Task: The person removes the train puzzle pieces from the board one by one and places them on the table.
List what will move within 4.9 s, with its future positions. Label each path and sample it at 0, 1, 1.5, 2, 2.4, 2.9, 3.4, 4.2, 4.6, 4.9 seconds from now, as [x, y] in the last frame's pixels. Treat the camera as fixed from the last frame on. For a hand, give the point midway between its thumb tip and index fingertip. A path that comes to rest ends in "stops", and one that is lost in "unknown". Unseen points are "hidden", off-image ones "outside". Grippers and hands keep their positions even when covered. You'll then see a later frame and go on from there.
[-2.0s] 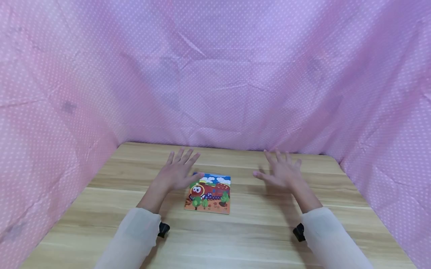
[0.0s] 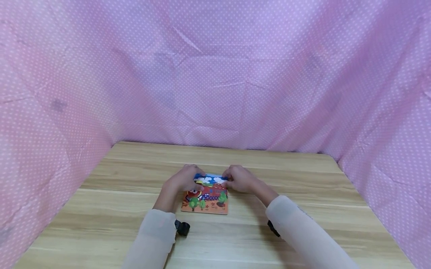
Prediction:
puzzle piece with white cloud and red carriage: [221, 182] [220, 183] [220, 182] [219, 182] [218, 181] [215, 181] [223, 176] [248, 166] [260, 168] [272, 168]
right hand: [220, 183] [220, 186] [220, 185] [220, 185] [219, 182] [220, 178] [227, 173] [254, 165] [266, 167] [277, 166]

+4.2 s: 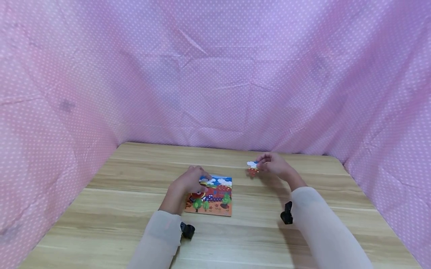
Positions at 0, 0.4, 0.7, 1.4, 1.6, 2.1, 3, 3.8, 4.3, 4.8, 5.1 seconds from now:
puzzle piece with white cloud and red carriage: [253, 167] [265, 169] [277, 169] [296, 173] [296, 174] [297, 177] stops
right hand: [258, 166] [270, 168] [282, 167] [300, 170] [301, 172] [301, 175] [276, 165] [235, 175] [223, 184] [219, 187] [216, 189]

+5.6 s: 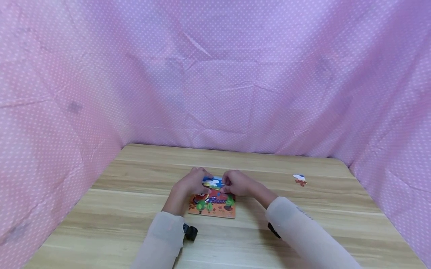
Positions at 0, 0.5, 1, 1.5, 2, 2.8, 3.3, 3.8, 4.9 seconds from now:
puzzle piece with blue sky and clouds: [216, 182] [218, 181] [218, 181] [229, 178] [251, 170] [285, 174] [285, 178] [284, 179] [284, 181]
right hand: [220, 189] [221, 189] [223, 186] [235, 179] [258, 172] [291, 173] [291, 178] [289, 181] [287, 180]

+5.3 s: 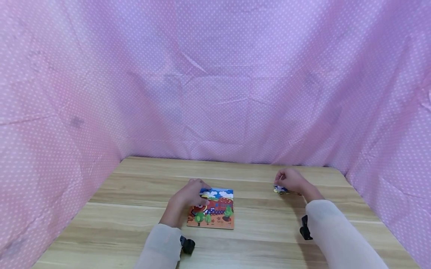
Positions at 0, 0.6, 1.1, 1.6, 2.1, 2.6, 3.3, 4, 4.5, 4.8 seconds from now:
right hand: [276, 184] [251, 181] [229, 188] [217, 193] [212, 195] [208, 197] [208, 197] [207, 195] stops

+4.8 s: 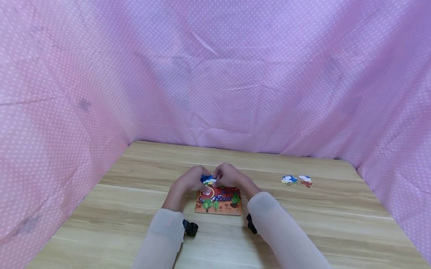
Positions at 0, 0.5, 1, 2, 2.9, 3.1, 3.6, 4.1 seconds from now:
puzzle piece with sky and yellow-green patch: [210, 181] [210, 181] [209, 180] [237, 174] [270, 173] stops
right hand: [211, 184] [212, 180] [214, 178] [240, 171] [273, 171] [275, 172] stops

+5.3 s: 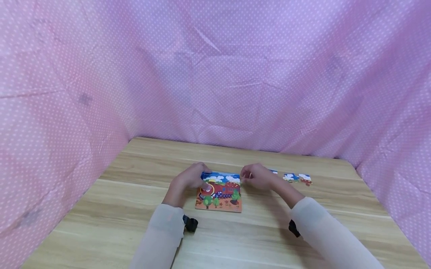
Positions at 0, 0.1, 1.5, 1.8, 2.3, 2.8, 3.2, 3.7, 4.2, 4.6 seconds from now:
right hand: [241, 181] [238, 183] [232, 194] [228, 193] [227, 194] [228, 194] [227, 195] [226, 196] [224, 195] [225, 192]

